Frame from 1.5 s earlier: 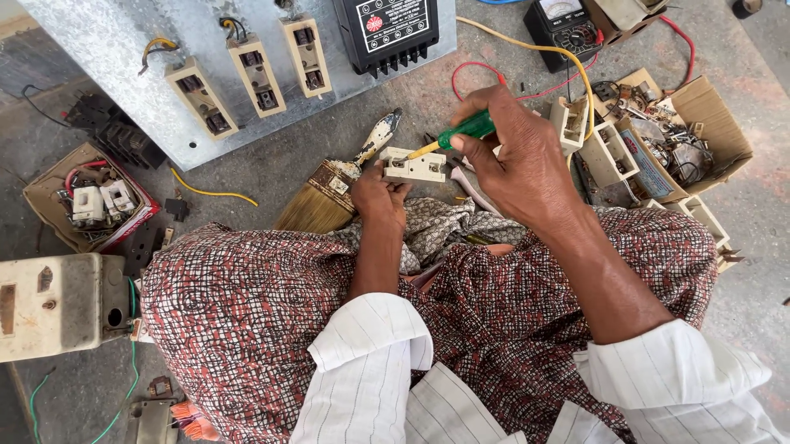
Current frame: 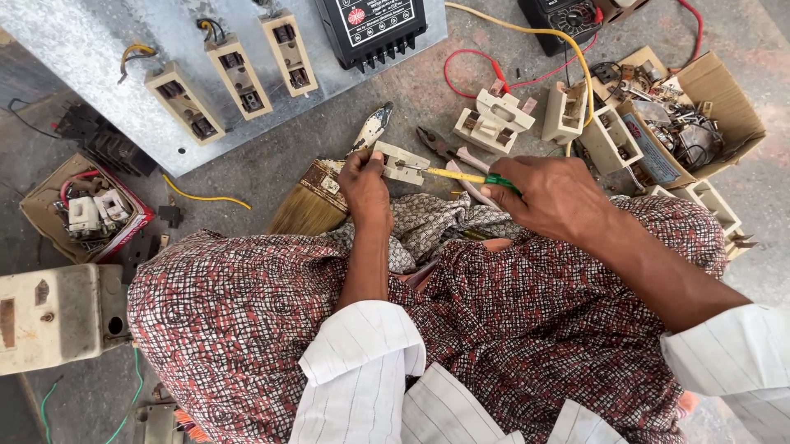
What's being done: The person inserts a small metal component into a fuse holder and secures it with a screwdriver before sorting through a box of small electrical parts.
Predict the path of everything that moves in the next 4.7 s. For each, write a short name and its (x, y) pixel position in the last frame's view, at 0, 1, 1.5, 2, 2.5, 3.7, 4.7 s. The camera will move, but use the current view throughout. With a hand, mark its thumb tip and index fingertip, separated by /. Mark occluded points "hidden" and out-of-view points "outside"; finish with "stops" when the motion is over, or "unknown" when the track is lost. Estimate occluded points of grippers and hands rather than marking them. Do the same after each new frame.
green-handled screwdriver with yellow shaft: (475, 179) (475, 185) (466, 190) (468, 189) (462, 190) (463, 195) (466, 183)
right hand: (491, 189)/(503, 182) (493, 199)/(501, 178) (483, 206)/(493, 195) (482, 205)/(500, 202) (477, 207)/(498, 205) (478, 194)/(483, 216) (476, 195)/(492, 188)

